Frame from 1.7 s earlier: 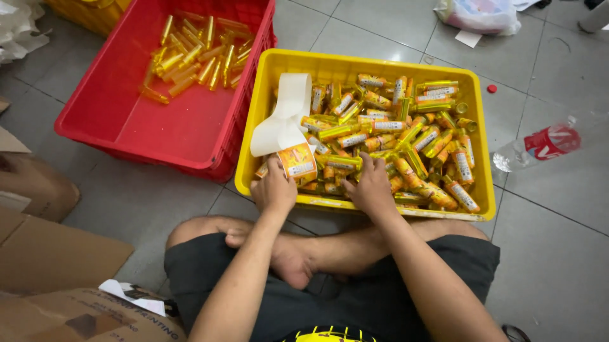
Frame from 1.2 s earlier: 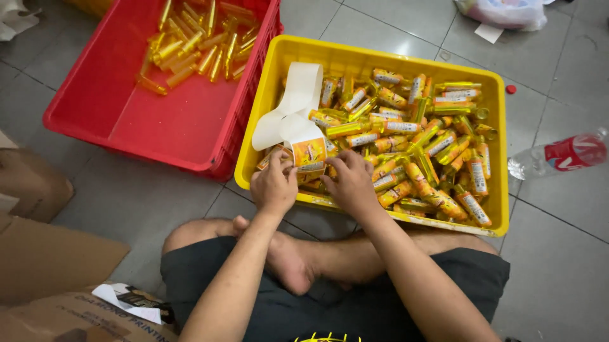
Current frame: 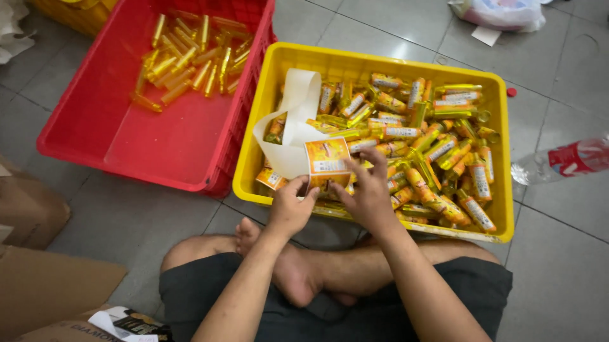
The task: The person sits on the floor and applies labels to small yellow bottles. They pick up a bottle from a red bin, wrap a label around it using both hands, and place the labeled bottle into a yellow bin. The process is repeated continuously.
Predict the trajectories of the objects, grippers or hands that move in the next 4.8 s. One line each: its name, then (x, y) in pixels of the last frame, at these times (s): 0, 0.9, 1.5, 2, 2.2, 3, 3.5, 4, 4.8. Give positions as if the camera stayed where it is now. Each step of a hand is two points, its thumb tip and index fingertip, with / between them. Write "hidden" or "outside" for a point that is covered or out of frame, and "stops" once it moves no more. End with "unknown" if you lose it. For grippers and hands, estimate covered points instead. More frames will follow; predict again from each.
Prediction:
strip of orange labels on white backing: (293, 143) (294, 143) (283, 135) stops
orange label: (327, 157) (374, 178) (319, 191) (221, 128) (227, 95) (270, 66) (369, 177) (359, 178) (347, 166)
small yellow bottle: hidden hidden hidden hidden hidden (209, 62) (291, 172) (320, 162) (315, 154)
left hand: (317, 191)/(316, 181) (322, 203)/(328, 198) (283, 172)/(304, 167) (203, 139)/(184, 119) (185, 106)/(175, 95) (206, 73)/(198, 66) (280, 173)/(265, 152) (312, 159)/(313, 147) (309, 160)/(314, 141)
right hand: (331, 184)/(345, 159) (383, 172)/(380, 170) (330, 214)/(336, 208) (234, 130)/(237, 145) (234, 98)/(232, 108) (278, 86)/(273, 85) (381, 176)/(371, 174) (367, 177)/(367, 184) (348, 164)/(351, 168)

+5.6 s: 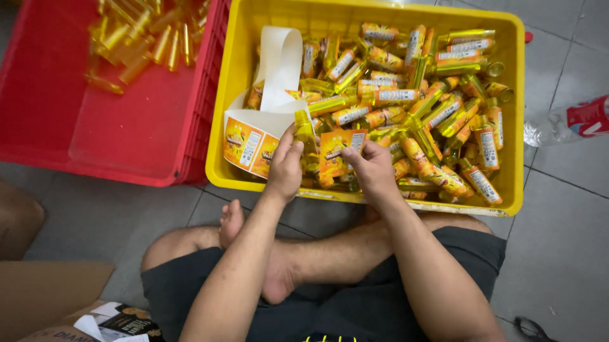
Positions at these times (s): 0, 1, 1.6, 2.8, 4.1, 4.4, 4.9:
orange label: (342, 152) (334, 153) (333, 153) (333, 152) (333, 163) (332, 163) (334, 168)
small yellow bottle: (306, 138) (316, 142) (316, 144) (321, 151) (330, 158) stops
left hand: (297, 143)/(301, 122) (302, 147)/(313, 124) (302, 149)/(312, 126) (333, 171)/(328, 140) (332, 172)/(331, 144) (330, 169)/(331, 145) (332, 160)/(334, 140)
right hand: (344, 150)/(346, 154) (335, 150)/(340, 154) (334, 151)/(339, 155) (348, 139)/(341, 160) (343, 147)/(338, 157) (338, 151)/(337, 155) (328, 166)/(333, 144)

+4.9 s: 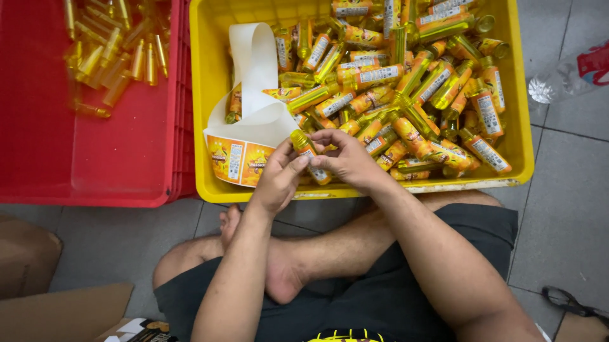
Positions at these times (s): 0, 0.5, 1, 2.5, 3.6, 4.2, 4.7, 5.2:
strip of orange labels on white backing: (252, 119) (252, 119) (240, 129) (260, 140) (262, 96) (241, 106) (253, 106) (245, 119)
orange label: (315, 163) (299, 156) hidden hidden hidden hidden hidden hidden
small yellow bottle: (311, 158) (291, 155) (318, 136) hidden hidden hidden hidden hidden
orange label: hidden hidden hidden hidden (268, 142) (265, 129) (266, 126) (278, 161)
left hand: (310, 156)/(309, 134) (294, 152)/(281, 146) (241, 169)/(211, 155) (277, 198)/(246, 169) (205, 106)/(187, 93) (249, 162)/(242, 156) (266, 150)/(265, 156) (273, 168)/(277, 170)
right hand: (309, 161)/(312, 137) (305, 164)/(306, 146) (324, 146)/(332, 132) (298, 179)/(311, 171) (299, 152)/(297, 152) (295, 139)/(294, 127) (266, 157)/(260, 144) (275, 159)/(272, 150)

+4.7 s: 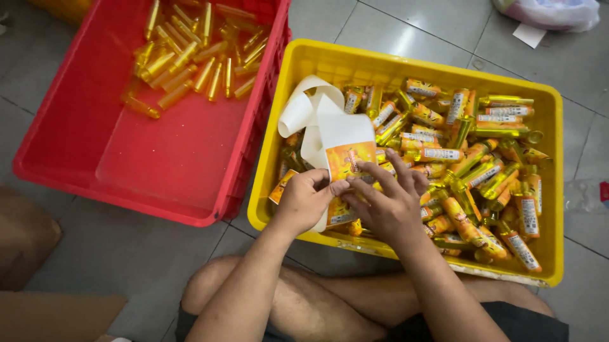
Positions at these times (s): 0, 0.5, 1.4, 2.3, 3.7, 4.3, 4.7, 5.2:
strip of orange labels on white backing: (333, 143) (320, 151) (319, 128) stops
orange label: (352, 163) (349, 198) (299, 168) hidden (316, 117) (497, 119) (465, 121) (455, 136)
small yellow bottle: hidden hidden hidden hidden (294, 179) (347, 169) (343, 157) (359, 165)
small yellow bottle: hidden hidden hidden hidden (293, 149) (366, 178) (405, 149) (413, 168)
left hand: (346, 185)/(340, 191) (343, 204)/(343, 206) (268, 166)/(278, 145) (159, 130)/(137, 123) (308, 186)/(273, 121) (358, 197)/(352, 147) (362, 183)/(358, 149) (360, 170)/(340, 151)
right hand: (343, 192)/(347, 179) (348, 196)/(348, 187) (315, 188)/(322, 176) (237, 105)/(204, 85) (319, 176)/(325, 105) (484, 152)/(491, 141) (414, 174)/(475, 136) (421, 176)/(467, 140)

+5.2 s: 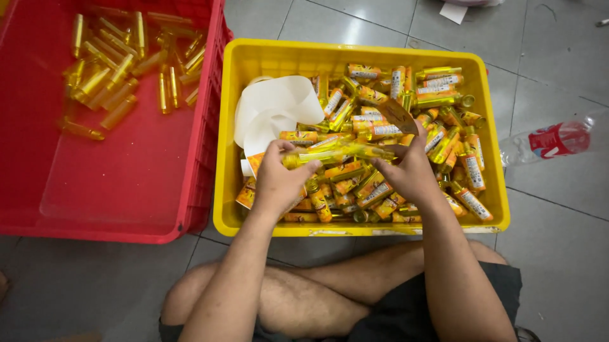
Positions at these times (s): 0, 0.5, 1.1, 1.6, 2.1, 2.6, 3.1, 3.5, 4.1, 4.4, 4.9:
orange label: (398, 116) (367, 120) (135, 122) (140, 145) (151, 149) (257, 128) (376, 177) (377, 180) (372, 180) stops
small yellow bottle: (314, 158) (289, 166) (63, 178) (20, 211) (23, 213) (126, 143) (341, 163) (350, 172) stops
small yellow bottle: (366, 152) (338, 171) (152, 165) hidden hidden hidden (198, 155) stops
left hand: (315, 162)/(293, 146) (300, 170)/(298, 144) (48, 168)/(32, 179) (16, 196)/outside (37, 197)/(6, 211) (146, 147)/(105, 135) (341, 174)/(334, 145) (342, 180)/(345, 159) (342, 174)/(347, 153) (346, 175)/(353, 153) (342, 177)/(349, 156)
right hand: (374, 159)/(410, 119) (347, 175)/(374, 116) (173, 165)/(144, 114) (168, 150)/(146, 141) (173, 157)/(154, 144) (266, 132)/(273, 120) (385, 172)/(389, 182) (385, 169)/(384, 180) (381, 168)/(381, 179) stops

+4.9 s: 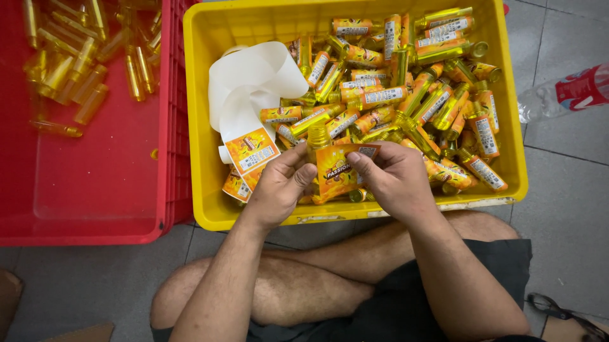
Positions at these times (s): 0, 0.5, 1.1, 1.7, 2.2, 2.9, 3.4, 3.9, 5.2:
orange label: (344, 170) (341, 173) (340, 171) (337, 170) (337, 170) (341, 179) (339, 173) (337, 167) (309, 133)
small yellow bottle: (321, 161) (323, 164) (321, 163) (322, 164) (320, 164) (336, 173) (334, 166) (332, 162) (304, 132)
left hand: (311, 169)/(319, 141) (315, 172)/(326, 144) (311, 172)/(325, 141) (334, 195)/(339, 159) (311, 170)/(338, 150) (336, 210)/(341, 166) (333, 194)/(334, 153) (332, 185)/(324, 148) (243, 146)/(229, 148)
right hand: (350, 158)/(354, 169) (349, 160)/(351, 170) (357, 157)/(353, 158) (350, 153)/(348, 163) (352, 153)/(354, 164) (358, 153)/(356, 171) (350, 151)/(347, 166) (342, 149)/(339, 156) (327, 141)/(335, 128)

